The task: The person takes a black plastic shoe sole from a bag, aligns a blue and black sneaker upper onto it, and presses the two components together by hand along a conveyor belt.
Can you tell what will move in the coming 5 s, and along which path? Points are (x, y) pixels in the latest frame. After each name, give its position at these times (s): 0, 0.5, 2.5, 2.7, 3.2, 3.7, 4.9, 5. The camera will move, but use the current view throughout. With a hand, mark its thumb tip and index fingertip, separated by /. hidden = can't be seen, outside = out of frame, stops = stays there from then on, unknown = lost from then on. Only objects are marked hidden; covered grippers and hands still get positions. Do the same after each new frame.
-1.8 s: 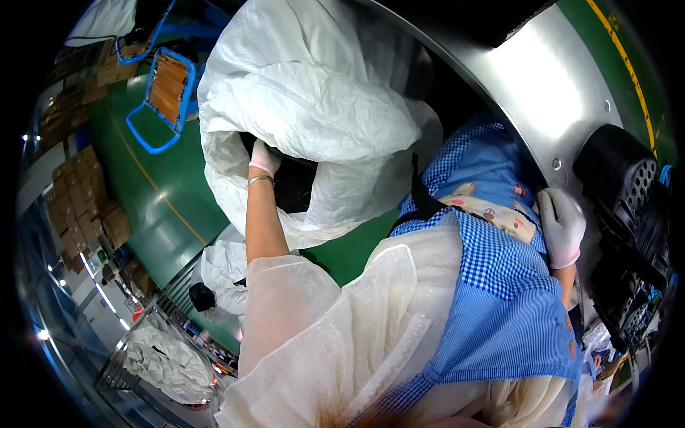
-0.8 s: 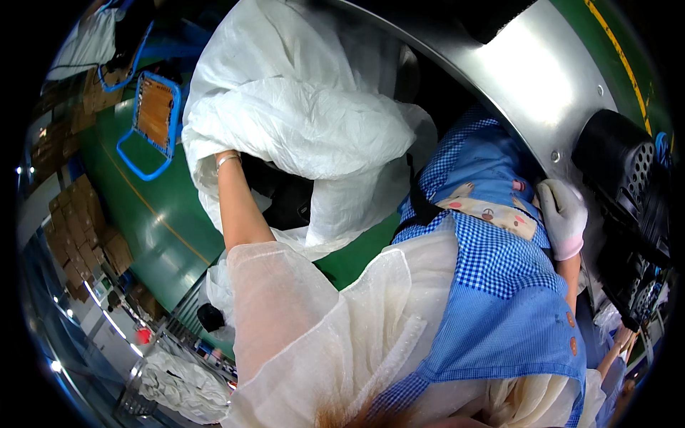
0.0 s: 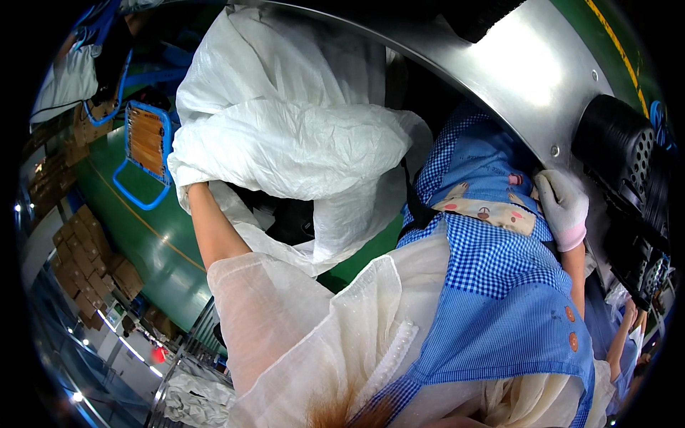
stack of black perforated shoe forms: hidden hidden (263, 220) (247, 237) (442, 175) (664, 205) (643, 155) (640, 156)
left hand: (187, 147)/(187, 142) (203, 160)/(204, 154) (257, 236)/(256, 224) (254, 239)/(262, 210) (474, 130)/(484, 88) (650, 194)/(637, 139) (608, 185)/(655, 180) (596, 195)/(651, 182)
right hand: (541, 180)/(542, 175) (541, 179)/(542, 173) (526, 165)/(526, 160) (522, 161)/(521, 156) (547, 274)/(630, 122) unknown

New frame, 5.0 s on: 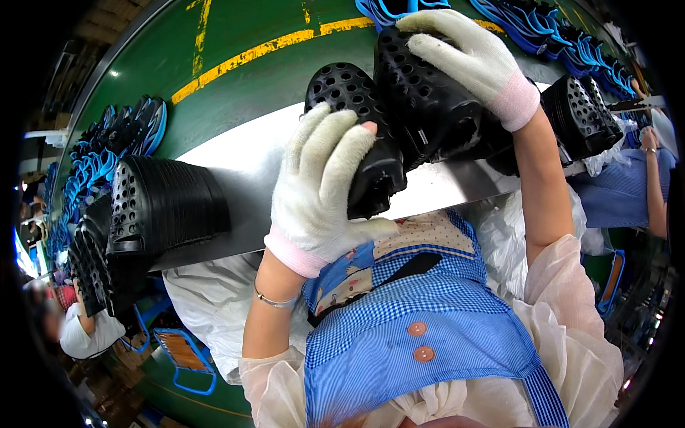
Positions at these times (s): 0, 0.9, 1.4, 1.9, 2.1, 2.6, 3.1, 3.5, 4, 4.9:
second stack of black perforated shoe forms: hidden hidden hidden hidden hidden hidden hidden hidden (271, 373) (257, 303)
left hand: (378, 209)/(373, 130) (217, 290)/(200, 284) (265, 345)/(259, 343) (239, 329)/(234, 324) (239, 321)/(235, 316) (250, 328)/(245, 324) (247, 329)/(242, 326) (243, 341)/(237, 338) (267, 388)/(263, 385) (254, 352)/(215, 304)
right hand: (415, 45)/(410, 27) (458, 233)/(440, 197) (325, 210)/(323, 210) (329, 207)/(327, 209) (330, 208)/(328, 209) (326, 208)/(324, 209) (323, 210)/(321, 211) (317, 215)/(315, 215) (315, 213)/(314, 210) (300, 292)/(280, 281)

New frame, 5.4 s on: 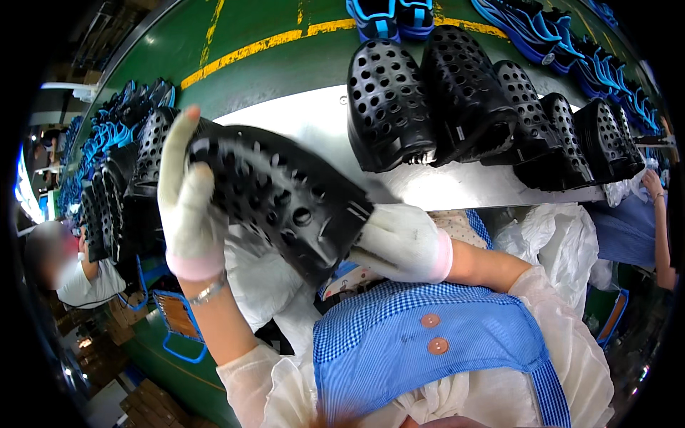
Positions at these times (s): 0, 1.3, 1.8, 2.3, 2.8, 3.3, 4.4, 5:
second stack of black perforated shoe forms: (280, 198) (376, 109) (389, 118) (432, 114) stops
black perforated shoe form: hidden hidden (386, 88) (300, 19) (428, 93) (634, 134) (632, 136) (349, 1)
left hand: (197, 162)/(201, 110) (316, 75)/(323, 64) (327, 51)/(341, 45) outside (397, 50)/(397, 28) (357, 56)/(360, 46) (312, 55)/(318, 55) outside
right hand: (352, 252)/(345, 237) (416, 167)/(429, 122) (437, 181)/(449, 131) (387, 76)/(362, 5) (492, 206)/(502, 133) (628, 167)/(635, 153) (638, 175)/(647, 168) (429, 4)/outside

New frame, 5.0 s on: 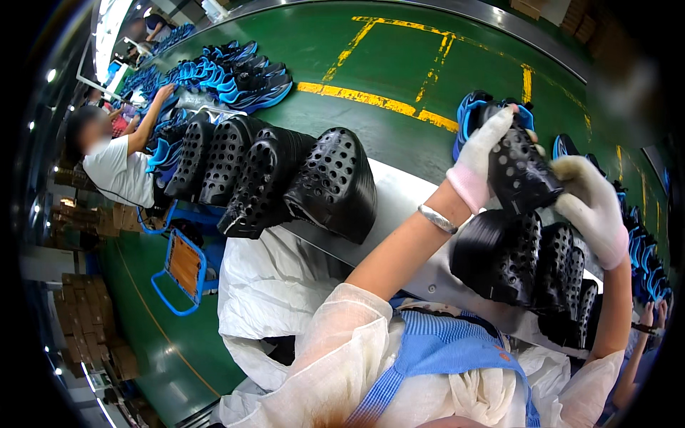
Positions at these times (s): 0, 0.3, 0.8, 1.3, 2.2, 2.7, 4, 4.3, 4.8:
black perforated shoe form: (520, 163) (503, 158) (506, 150) (492, 138) hidden hidden hidden hidden hidden
black perforated shoe form: hidden hidden hidden hidden hidden (646, 323) (631, 330) (633, 334) (651, 302)
blue and black sneaker: (471, 120) (471, 120) (479, 117) (483, 133) (476, 131) (483, 135) (469, 112) stops
blue and black sneaker: (520, 116) (520, 116) (520, 116) (520, 116) (520, 116) (520, 116) (501, 150) (489, 143) (530, 163)
left hand: (501, 107)/(524, 116) (488, 109)/(493, 111) (477, 154)/(476, 139) (504, 187)/(493, 178) (497, 180)/(488, 177) (485, 164)/(471, 157) (497, 178)/(483, 171) (481, 171)/(470, 164) (532, 169)/(535, 144)
right hand: (560, 202)/(556, 174) (509, 175)/(521, 169) (520, 156)/(533, 157) (496, 154)/(498, 155) (492, 143)/(490, 140) (581, 212)/(587, 215) (616, 351)/(626, 349) (616, 352)/(625, 351) (623, 330)/(639, 323)

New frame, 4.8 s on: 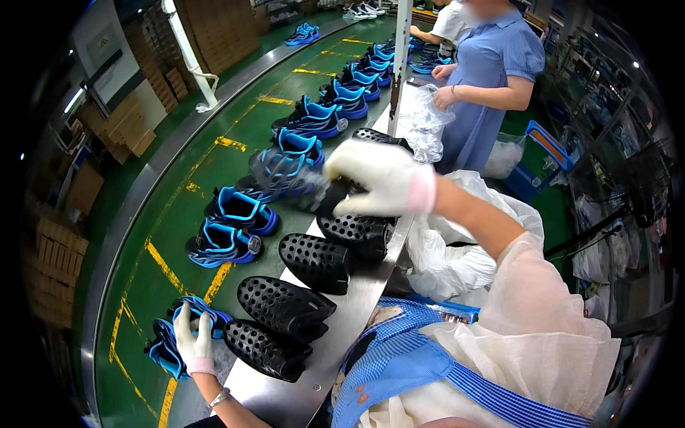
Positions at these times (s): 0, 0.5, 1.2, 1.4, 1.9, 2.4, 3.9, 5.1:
black perforated shoe form: (294, 180) (204, 314) (216, 277) (221, 266) (212, 268) (205, 299) hidden hidden
blue and black sneaker: (201, 317) (182, 304) (205, 319) (204, 319) (217, 314) (212, 308) (203, 312) (208, 321)
left hand: (204, 317)/(187, 304) (195, 333)/(198, 294) (207, 326)/(194, 324) (223, 333)/(210, 327) (243, 317)/(241, 319) (246, 304)/(245, 308) (250, 317)/(239, 320) (239, 322)/(234, 325)
right hand: (343, 209)/(335, 177) (247, 316)/(229, 290) (245, 280)/(251, 258) (253, 268)/(263, 247) (236, 265)/(249, 245) (219, 284)/(227, 262) (222, 330)/(220, 327) (216, 317)/(213, 311)

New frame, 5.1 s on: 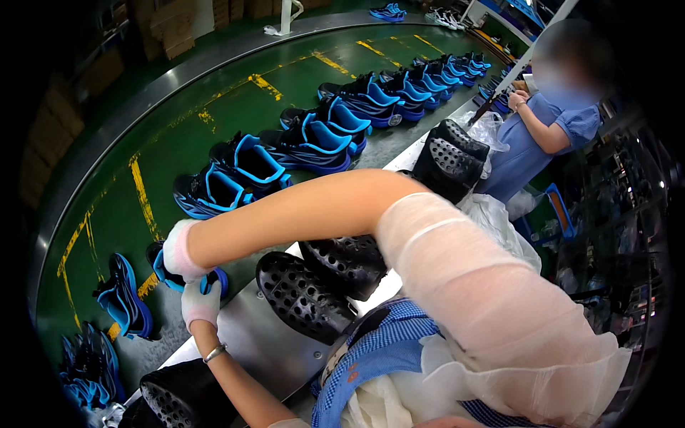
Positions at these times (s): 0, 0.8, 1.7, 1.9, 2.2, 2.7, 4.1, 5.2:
blue and black sneaker: (182, 273) (186, 269) (182, 271) (183, 265) (173, 260) (165, 258) stops
black perforated shoe form: hidden hidden hidden hidden hidden hidden (289, 280) (241, 299)
left hand: (216, 283)/(208, 284) (184, 265)/(161, 265) (185, 281)/(176, 282) (188, 276)/(164, 274) (178, 270)/(154, 264) (211, 236)/(189, 221) (256, 230)/(238, 218) (214, 301)/(253, 215)
right hand: (195, 276)/(193, 267) (390, 292)/(389, 283) (381, 283)/(386, 282) (387, 280)/(393, 277) (391, 276)/(381, 264) (392, 281)/(390, 276) (458, 238)/(455, 228) (370, 320)/(340, 277)

